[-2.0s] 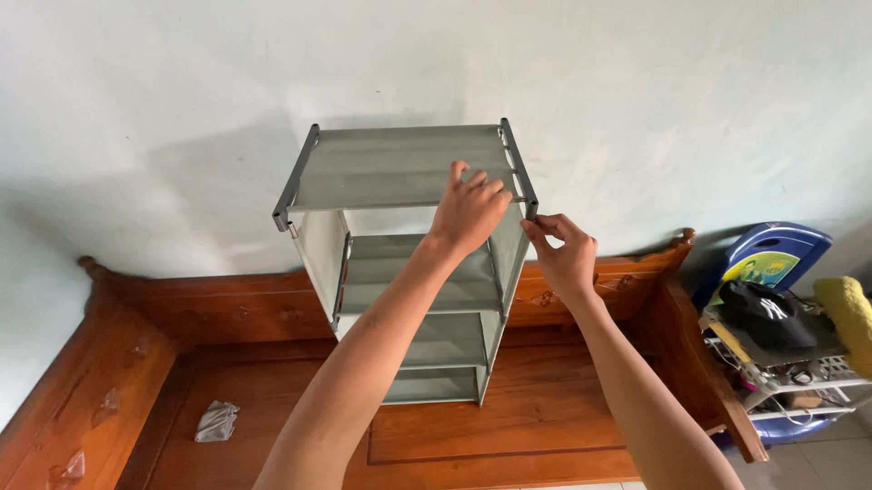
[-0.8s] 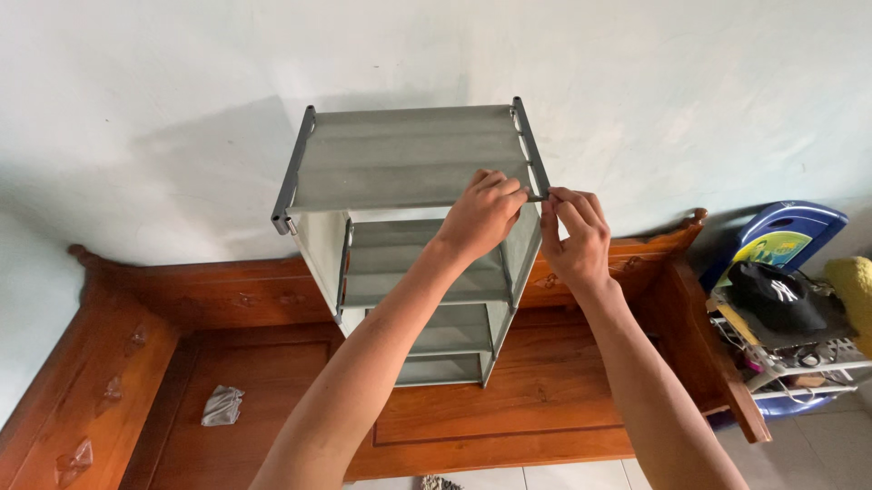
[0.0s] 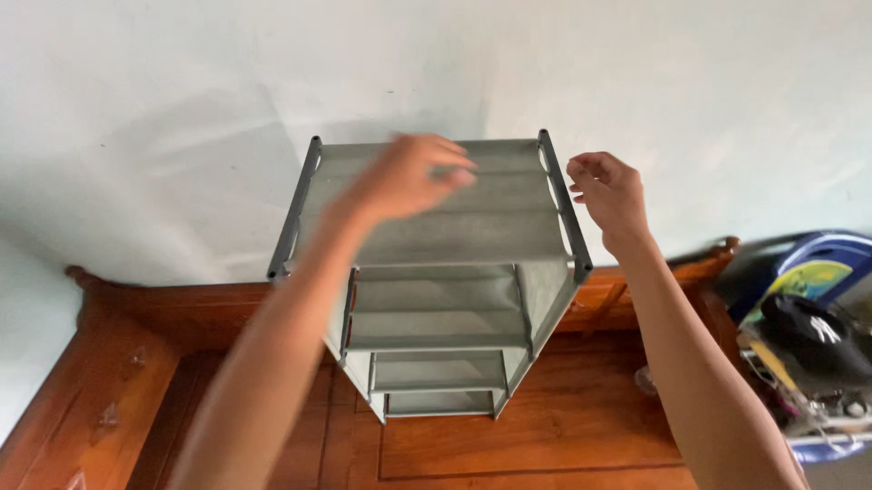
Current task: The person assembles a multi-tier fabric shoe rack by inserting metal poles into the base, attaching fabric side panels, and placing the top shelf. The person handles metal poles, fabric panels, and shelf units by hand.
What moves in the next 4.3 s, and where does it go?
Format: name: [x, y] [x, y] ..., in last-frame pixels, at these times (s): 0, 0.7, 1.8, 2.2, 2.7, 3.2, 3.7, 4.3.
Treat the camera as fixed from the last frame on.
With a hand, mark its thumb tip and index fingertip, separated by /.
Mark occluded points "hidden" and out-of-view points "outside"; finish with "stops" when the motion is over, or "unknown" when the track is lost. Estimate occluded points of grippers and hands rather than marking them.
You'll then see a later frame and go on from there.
gray fabric shoe rack: [433, 272] [441, 269] [439, 268] [439, 279] [432, 294] stops
left hand: [470, 181]/[473, 170] [322, 154]/[322, 179] [294, 176]/[300, 191] [303, 291]/[316, 270] [308, 273]/[315, 275] [306, 276]/[299, 278] [306, 276]/[315, 258] [291, 251]/[303, 265]
right hand: [576, 164]/[572, 168] [549, 141]/[542, 164] [535, 138]/[549, 129] [378, 267]/[375, 263] [319, 265]/[319, 263] [316, 253]/[318, 256] [325, 248]/[328, 248] [328, 249]/[327, 254]

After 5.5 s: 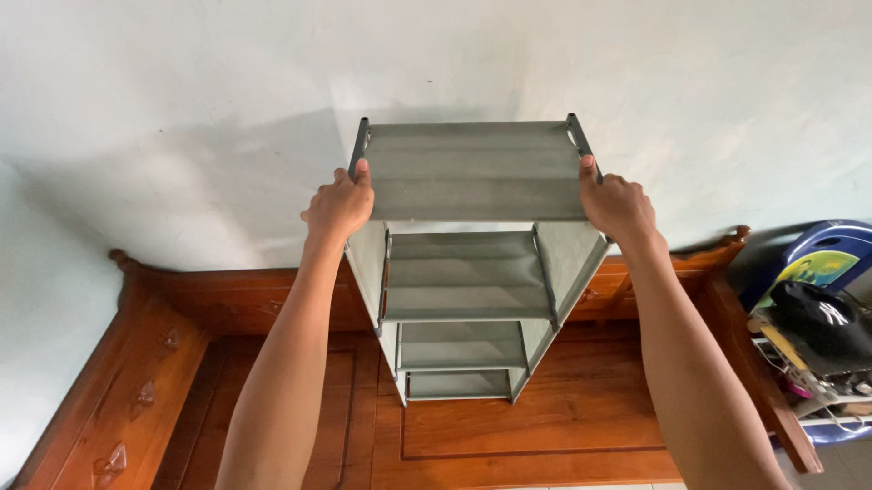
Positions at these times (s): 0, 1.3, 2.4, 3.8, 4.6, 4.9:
gray fabric shoe rack: [467, 253] [470, 256] [464, 265] [473, 283] [478, 254] [480, 254]
left hand: [359, 163]/[347, 181] [356, 135]/[346, 167] [341, 242]/[356, 207] [355, 230]/[360, 213] [353, 172]/[353, 156] [357, 169]/[358, 151]
right hand: [587, 154]/[596, 204] [573, 133]/[580, 155] [587, 236]/[596, 193] [634, 230]/[624, 214] [590, 141]/[595, 181] [592, 147]/[588, 151]

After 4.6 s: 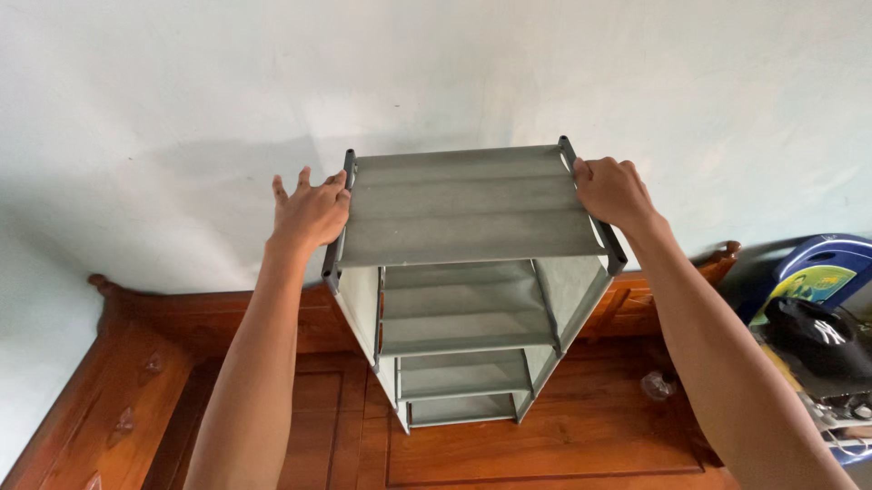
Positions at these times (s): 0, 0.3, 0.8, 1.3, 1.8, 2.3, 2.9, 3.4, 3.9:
gray fabric shoe rack: [467, 276] [469, 277] [466, 286] [460, 295] [466, 322] stops
left hand: [340, 194]/[341, 177] [343, 191]/[345, 172] [348, 201]/[346, 191] [337, 222]/[336, 212] [340, 256]/[339, 232] [317, 244]/[331, 229] [294, 264]/[308, 244] [297, 265]/[310, 246] [303, 270]/[317, 250]
right hand: [579, 164]/[585, 204] [581, 170]/[578, 174] [602, 186]/[593, 181] [601, 216]/[589, 206] [649, 244]/[632, 233] [711, 231]/[655, 216] [653, 240]/[610, 221] stops

